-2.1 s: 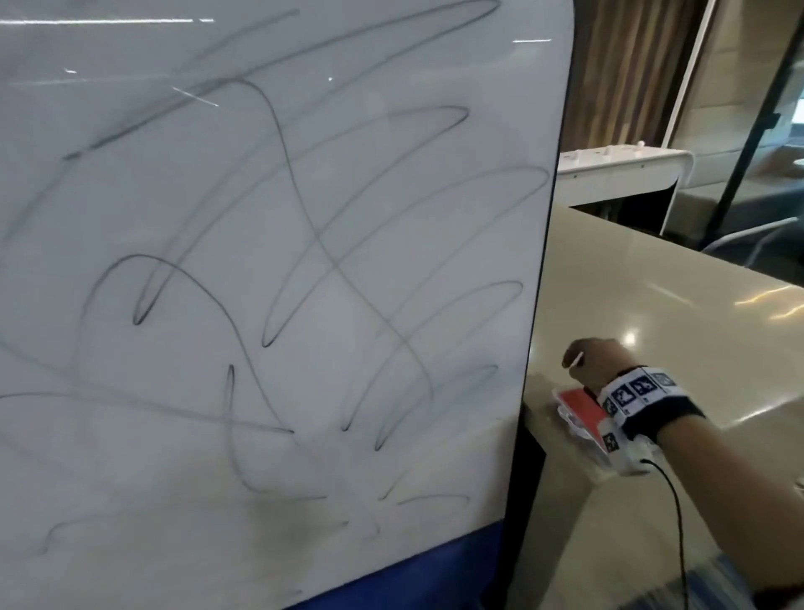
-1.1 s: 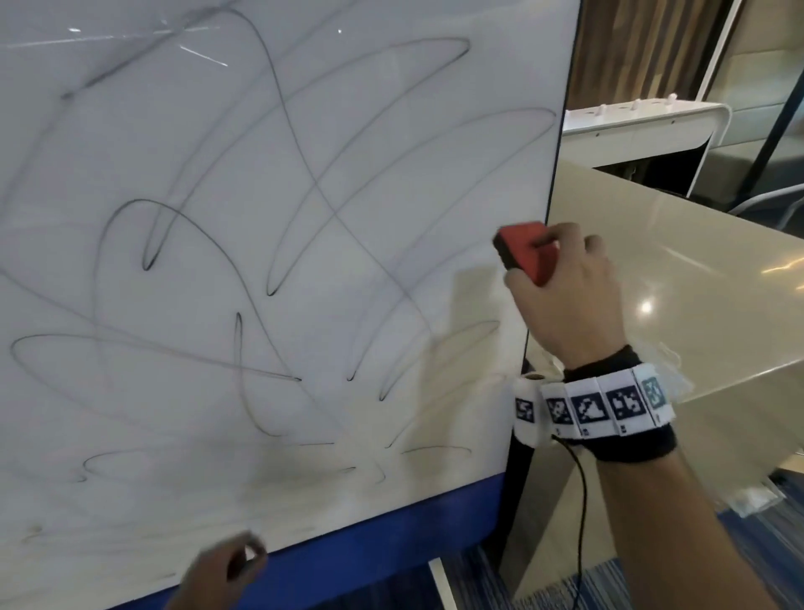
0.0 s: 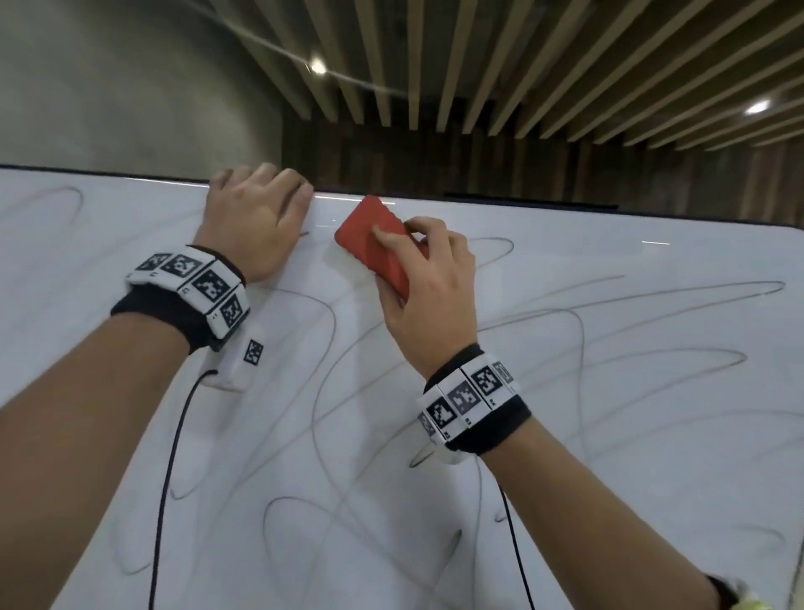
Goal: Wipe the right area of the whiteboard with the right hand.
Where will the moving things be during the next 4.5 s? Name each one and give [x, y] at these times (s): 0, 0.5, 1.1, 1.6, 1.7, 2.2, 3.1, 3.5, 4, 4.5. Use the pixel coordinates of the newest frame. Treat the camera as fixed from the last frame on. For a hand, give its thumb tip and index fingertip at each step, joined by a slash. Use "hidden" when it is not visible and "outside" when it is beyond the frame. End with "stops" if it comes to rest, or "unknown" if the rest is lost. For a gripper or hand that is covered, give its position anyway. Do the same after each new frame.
red whiteboard eraser: [382, 245] [338, 302] [347, 231] [291, 325] [315, 277] [371, 243] [408, 258] [495, 223] [441, 350] [436, 386]
left hand: [300, 188]/[294, 193] [296, 195]/[295, 187] [267, 178]/[281, 188] [247, 204]/[267, 182] [247, 206]/[265, 182] [247, 202]/[261, 180] [250, 200]/[261, 178] [266, 192]/[271, 178] [372, 241]/[373, 188] [372, 238]/[371, 188]
right hand: [381, 278]/[384, 236] [352, 328]/[336, 294] [353, 269]/[354, 221] [321, 346]/[290, 312] [341, 296]/[320, 253] [380, 274]/[375, 228] [413, 286]/[403, 245] [491, 260]/[484, 211] [475, 365]/[444, 334] [476, 390]/[433, 371]

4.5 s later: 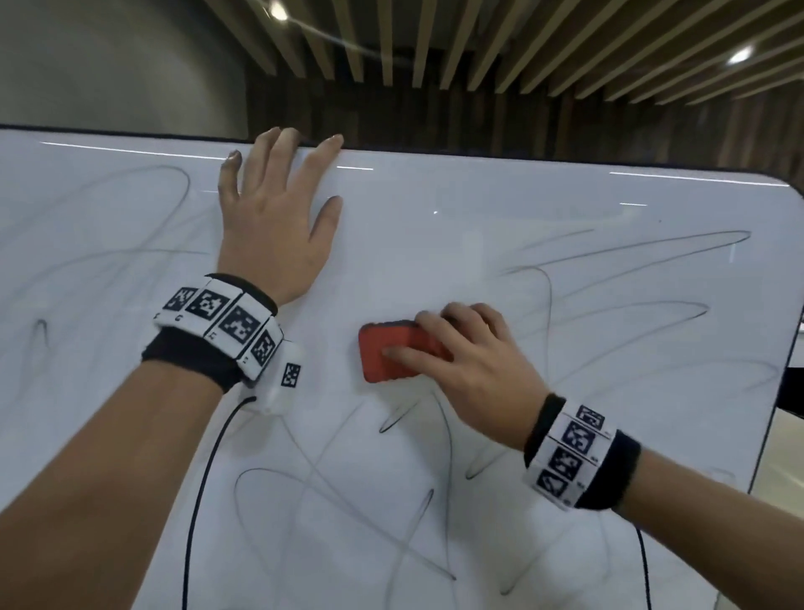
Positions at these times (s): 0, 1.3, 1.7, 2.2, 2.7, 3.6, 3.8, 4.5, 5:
red whiteboard eraser: [404, 351] [490, 354] [520, 309] [522, 352] [503, 342] [579, 271] [747, 264] [555, 344] [635, 341]
left hand: [327, 194]/[323, 138] [428, 205]/[427, 145] [430, 203]/[427, 145] [432, 203]/[425, 146] [436, 198]/[423, 147] [448, 196]/[426, 146] [448, 197]/[425, 147] [563, 243]/[560, 182] [553, 241]/[550, 178]
right hand: [445, 353]/[400, 336] [512, 357]/[487, 335] [536, 326]/[520, 295] [541, 358]/[516, 338] [519, 364]/[505, 328] [568, 298]/[593, 248] [699, 272]/[759, 238] [556, 374]/[558, 330] [623, 369]/[641, 328]

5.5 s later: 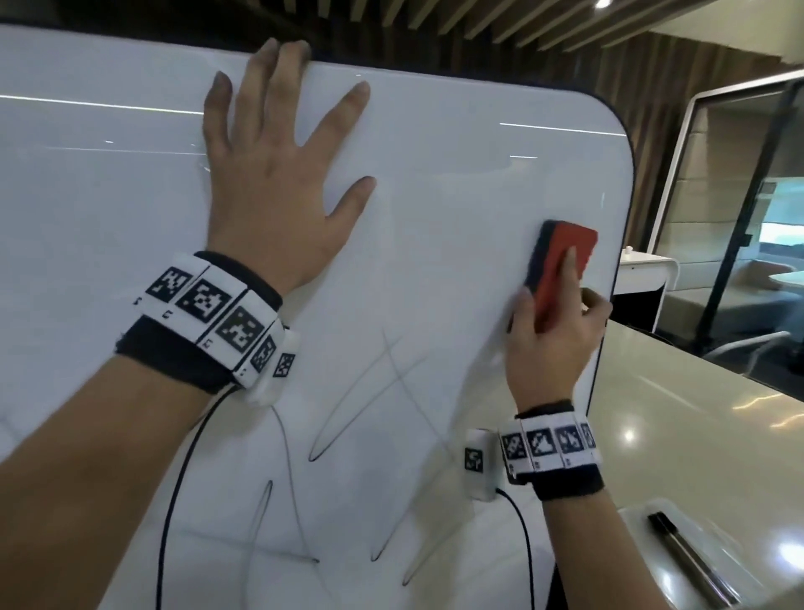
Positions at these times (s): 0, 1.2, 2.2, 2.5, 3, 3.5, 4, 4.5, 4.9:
red whiteboard eraser: [558, 273] [626, 301] [569, 303] [587, 355] [570, 377] [555, 387] [541, 405] [476, 391] [479, 424]
left hand: [366, 172]/[351, 87] [421, 257]/[407, 175] [420, 264]/[404, 182] [414, 264]/[399, 185] [412, 265]/[399, 186] [411, 278]/[399, 192] [328, 305]/[318, 233] [198, 309]/[146, 231] [190, 315]/[142, 236]
right hand: [522, 290]/[566, 252] [592, 320]/[628, 286] [536, 319]/[579, 291] [557, 363]/[598, 344] [541, 383]/[581, 363] [523, 392]/[565, 377] [510, 410]/[554, 392] [438, 404]/[481, 374] [443, 438]/[473, 405]

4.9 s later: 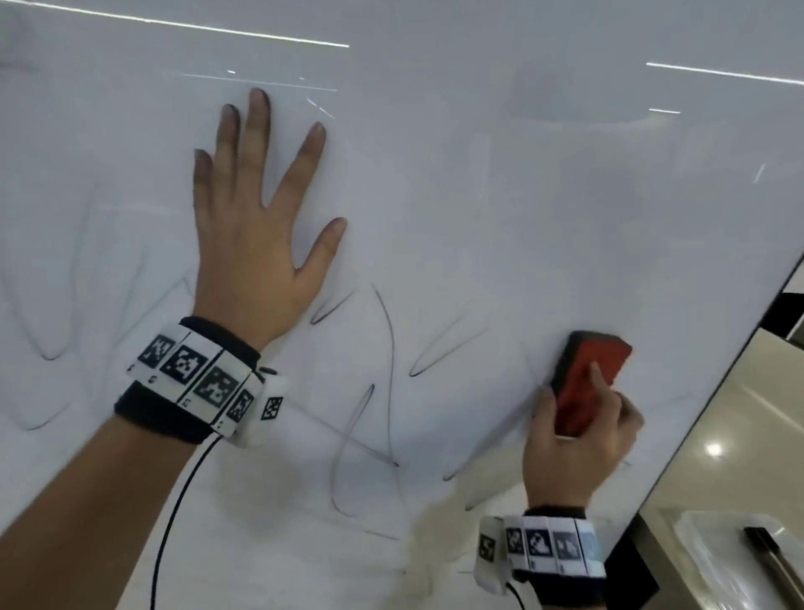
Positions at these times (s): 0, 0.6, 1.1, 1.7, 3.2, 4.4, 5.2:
red whiteboard eraser: [585, 380] [555, 381] [511, 360] [388, 356] [317, 347] [224, 236] [278, 443]
left hand: [337, 213]/[308, 128] [337, 216]/[308, 133] [333, 220]/[305, 140] [302, 246]/[302, 176] [153, 245]/[185, 182] [78, 289]/[127, 206] [77, 303]/[121, 205]
right hand: [542, 385]/[583, 360] [514, 388]/[554, 368] [471, 375]/[510, 349] [394, 378]/[381, 353] [352, 369]/[314, 351] [257, 272]/[218, 234] [310, 462]/[274, 447]

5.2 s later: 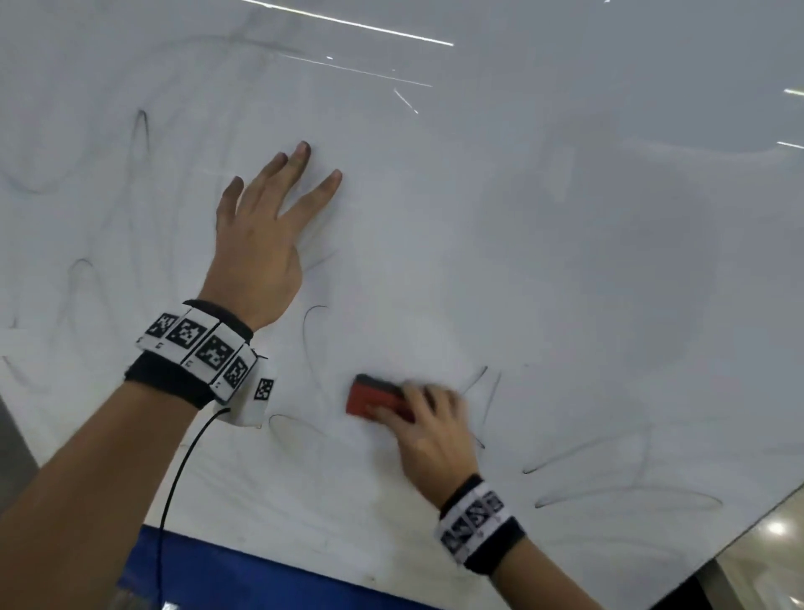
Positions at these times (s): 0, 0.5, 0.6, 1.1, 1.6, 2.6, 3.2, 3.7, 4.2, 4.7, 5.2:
red whiteboard eraser: [384, 401] [415, 404] [490, 361] [472, 384] [522, 391] [563, 442] [693, 447] outside [700, 465] [667, 491] [631, 491]
left hand: [271, 247]/[326, 172] [300, 249]/[322, 172] [322, 259]/[316, 179] [415, 308]/[423, 250] [426, 312]/[418, 251] [532, 363]/[511, 294] [534, 370]/[516, 300] [543, 384]/[538, 321] [547, 383]/[537, 321] [529, 387]/[532, 326] [535, 389]/[532, 327]
right hand: [409, 425]/[382, 404] [438, 424]/[415, 402] [493, 391]/[487, 363] [479, 407]/[466, 387] [518, 411]/[518, 392] [556, 458]/[565, 441] [645, 445]/[691, 441] [778, 453]/outside [656, 463]/[696, 461] [631, 483]/[664, 488] [598, 486]/[630, 490]

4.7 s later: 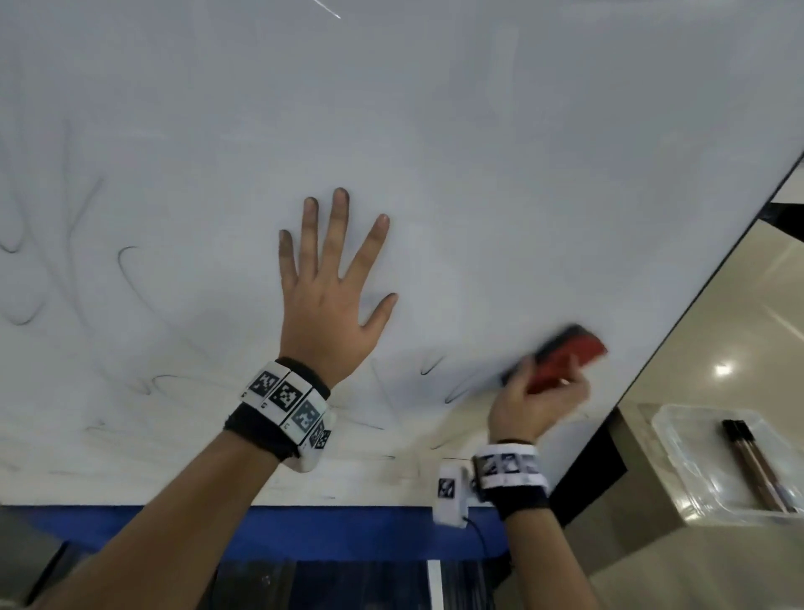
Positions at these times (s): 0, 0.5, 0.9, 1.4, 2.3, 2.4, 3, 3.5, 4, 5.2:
red whiteboard eraser: [559, 360] [526, 368] [508, 369] [509, 379] [527, 321] [464, 345] [477, 405] [542, 394] [528, 413] [522, 494]
left hand: [391, 288]/[373, 219] [398, 288]/[374, 221] [392, 293]/[372, 225] [393, 296]/[372, 228] [397, 297]/[368, 231] [399, 297]/[368, 232] [408, 308]/[372, 244] [450, 346]/[451, 291] [449, 346]/[446, 293] [433, 361]/[440, 304]
right hand: [525, 360]/[558, 358] [494, 370]/[528, 367] [470, 376]/[508, 363] [476, 393]/[505, 375] [509, 342]/[523, 322] [466, 367]/[462, 348] [462, 416]/[482, 401] [514, 396]/[545, 388] [504, 414]/[536, 411] [504, 474]/[515, 477]

